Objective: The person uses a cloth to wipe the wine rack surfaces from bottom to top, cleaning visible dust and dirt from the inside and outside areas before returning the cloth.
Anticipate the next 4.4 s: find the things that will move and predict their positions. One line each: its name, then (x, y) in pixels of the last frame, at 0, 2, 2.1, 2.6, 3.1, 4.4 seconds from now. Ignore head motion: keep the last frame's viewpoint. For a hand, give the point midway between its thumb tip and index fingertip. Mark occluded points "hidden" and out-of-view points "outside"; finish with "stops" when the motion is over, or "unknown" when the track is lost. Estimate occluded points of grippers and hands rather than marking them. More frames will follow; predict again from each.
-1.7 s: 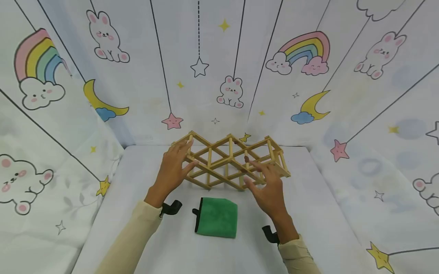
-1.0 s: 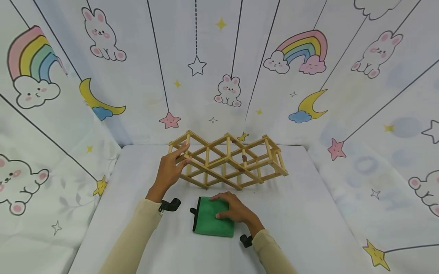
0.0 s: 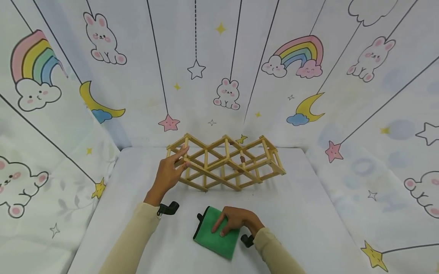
green cloth with black trim: (217, 233) (264, 180) (266, 177) (278, 174) hidden (254, 181)
right hand: (220, 236) (262, 179) (263, 177) (280, 172) unknown

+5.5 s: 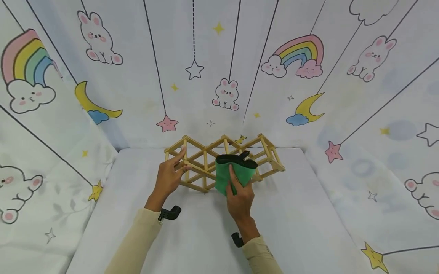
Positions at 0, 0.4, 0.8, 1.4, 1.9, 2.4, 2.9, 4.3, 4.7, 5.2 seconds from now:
green cloth with black trim: (235, 174) (235, 186) (227, 180) (226, 175) (197, 177) (192, 177) (189, 184) (181, 195) (199, 203) (198, 194)
left hand: (189, 158) (185, 153) (188, 148) (190, 149) stops
right hand: (234, 176) (231, 182) (223, 182) (221, 175) (198, 178) (194, 180) (188, 184) (182, 197) (197, 199) (198, 192)

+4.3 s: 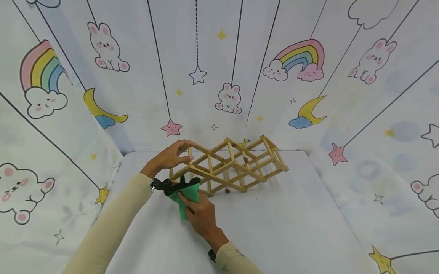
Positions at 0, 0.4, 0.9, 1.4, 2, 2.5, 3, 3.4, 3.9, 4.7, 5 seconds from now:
green cloth with black trim: (185, 197) (203, 204) (202, 196) (214, 191) (221, 188) (247, 189) (248, 184) (249, 179) (276, 185) (273, 192) (266, 193)
right hand: (185, 199) (200, 201) (201, 194) (213, 193) (223, 188) (245, 186) unknown

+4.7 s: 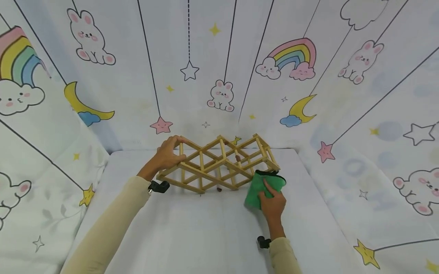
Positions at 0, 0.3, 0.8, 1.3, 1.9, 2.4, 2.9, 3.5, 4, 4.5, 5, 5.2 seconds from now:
green cloth with black trim: (265, 190) (258, 191) (244, 195) (237, 199) (227, 191) (227, 192) (234, 196) (239, 197) (209, 200) (207, 199) (199, 202) (186, 199)
right hand: (270, 183) (262, 186) (246, 192) (240, 193) (227, 187) (227, 188) (233, 195) (237, 194) (211, 194) (208, 194) (196, 198) (186, 198)

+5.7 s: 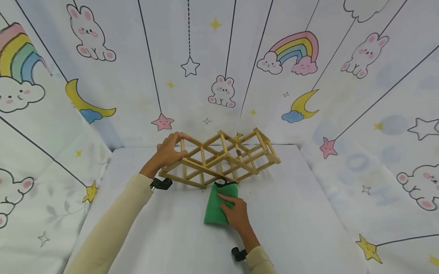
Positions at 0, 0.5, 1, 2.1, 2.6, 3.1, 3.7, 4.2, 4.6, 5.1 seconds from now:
green cloth with black trim: (221, 203) (270, 159) (270, 157) (289, 177) (301, 176) (290, 170) (287, 155) (280, 155) (276, 158) (268, 153)
wooden lattice wine rack: (220, 159) (220, 159) (220, 162) (214, 169) stops
left hand: (188, 146) (189, 148) (185, 154) (174, 156) stops
right hand: (221, 198) (267, 158) (269, 154) (283, 176) (293, 173) (287, 168) (281, 152) (278, 151) (276, 154) (266, 154)

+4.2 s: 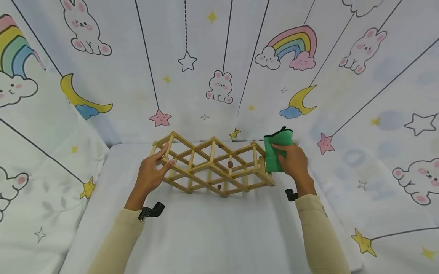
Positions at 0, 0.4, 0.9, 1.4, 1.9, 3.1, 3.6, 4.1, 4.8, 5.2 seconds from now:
green cloth with black trim: (277, 151) (274, 154) (265, 149) (260, 147) (259, 142) (233, 143) (234, 145) (232, 147) (237, 138) (233, 145)
right hand: (275, 148) (273, 150) (263, 150) (261, 152) (256, 141) (231, 144) (233, 147) (232, 146) (232, 138) (231, 142)

